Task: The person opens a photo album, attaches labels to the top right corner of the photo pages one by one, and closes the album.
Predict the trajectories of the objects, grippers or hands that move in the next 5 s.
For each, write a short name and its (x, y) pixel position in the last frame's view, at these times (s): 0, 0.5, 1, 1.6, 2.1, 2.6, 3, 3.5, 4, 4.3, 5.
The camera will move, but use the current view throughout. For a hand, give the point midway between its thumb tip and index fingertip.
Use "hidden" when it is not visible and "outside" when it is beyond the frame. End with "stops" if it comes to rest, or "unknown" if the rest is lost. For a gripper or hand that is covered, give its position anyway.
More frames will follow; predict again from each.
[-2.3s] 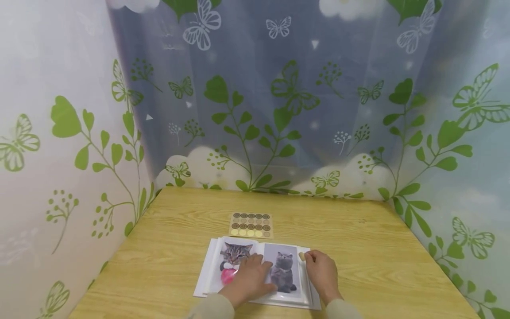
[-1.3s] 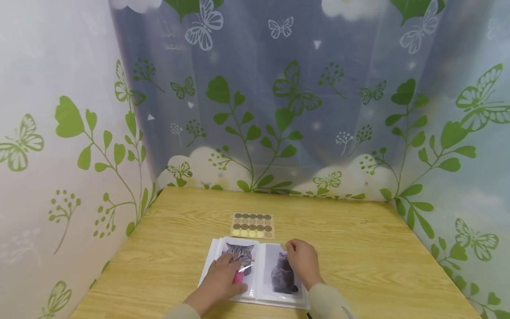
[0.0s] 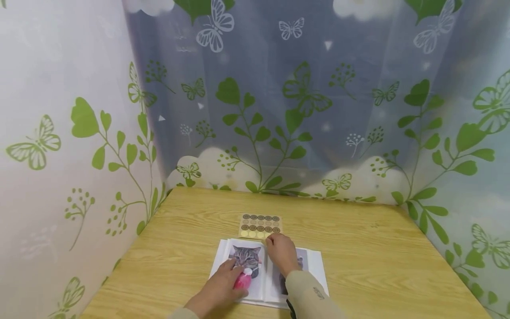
right hand: (266, 237) (263, 242) (260, 249) (255, 252) (253, 249) (250, 254) (252, 257) (257, 255) (255, 249) (253, 248) (252, 252)

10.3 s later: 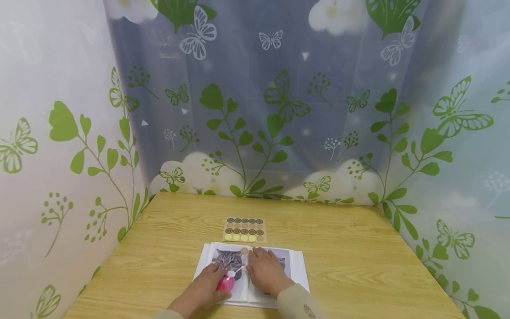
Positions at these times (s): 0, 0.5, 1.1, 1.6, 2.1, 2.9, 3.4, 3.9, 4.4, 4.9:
sheet of round stickers: (245, 229) (245, 229) (245, 229) (245, 229) (245, 229) (247, 230) (248, 225) (249, 223) (256, 225) (264, 220)
left hand: (230, 276) (228, 275) (219, 262) (224, 239) (230, 228) (233, 231) (237, 228) (243, 229) (243, 226) (253, 224)
right hand: (249, 253) (258, 249) (279, 240) (282, 235) (271, 235) (265, 237) (262, 239) (260, 237) (262, 237) (271, 229)

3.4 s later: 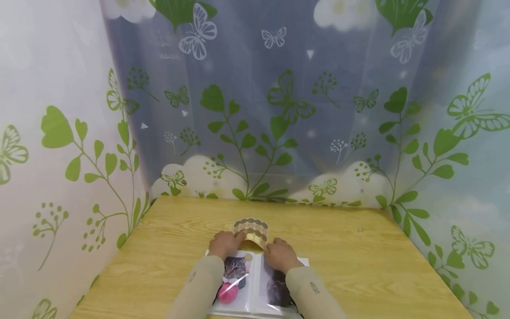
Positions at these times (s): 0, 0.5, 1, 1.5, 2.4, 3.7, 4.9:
sheet of round stickers: (251, 230) (252, 229) (259, 230) (268, 226) (276, 231) (274, 234) (263, 235)
left hand: (240, 233) (246, 234) (246, 232) (256, 230) (255, 229) (267, 236) (268, 243)
right hand: (266, 245) (264, 243) (266, 243) (275, 235) (287, 238) (285, 244) (272, 247)

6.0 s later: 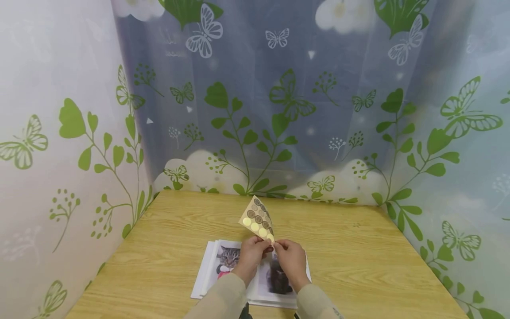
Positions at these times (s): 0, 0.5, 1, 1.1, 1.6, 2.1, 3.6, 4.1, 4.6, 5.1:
sheet of round stickers: (258, 219) (259, 220) (263, 220) (266, 222) (255, 226) (253, 228) (258, 228) stops
round tan sticker label: (273, 244) (274, 243) (282, 243) (285, 243) (300, 245) (301, 245) (297, 249) (292, 245) (288, 246) (285, 250)
left hand: (270, 237) (270, 237) (269, 235) (268, 234) (260, 228) (260, 229) (270, 275) stops
right hand: (274, 239) (276, 239) (284, 237) (287, 236) (302, 239) (304, 241) (299, 242) (292, 241) (289, 241) (285, 248)

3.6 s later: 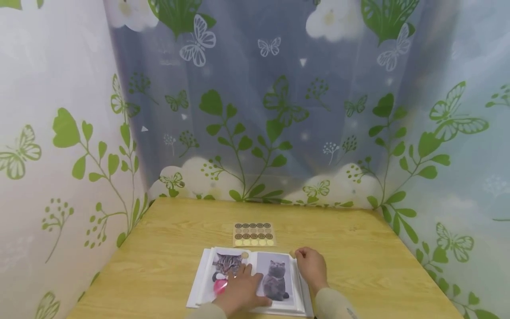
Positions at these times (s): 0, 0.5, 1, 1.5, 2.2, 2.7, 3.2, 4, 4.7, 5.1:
round tan sticker label: (293, 253) (288, 250) (284, 251) (281, 255) hidden hidden hidden (282, 258) (282, 258) hidden
right hand: (295, 246) (288, 246) (285, 246) (281, 253) (277, 260) (275, 258) (272, 259) (272, 265) (279, 263) (277, 259)

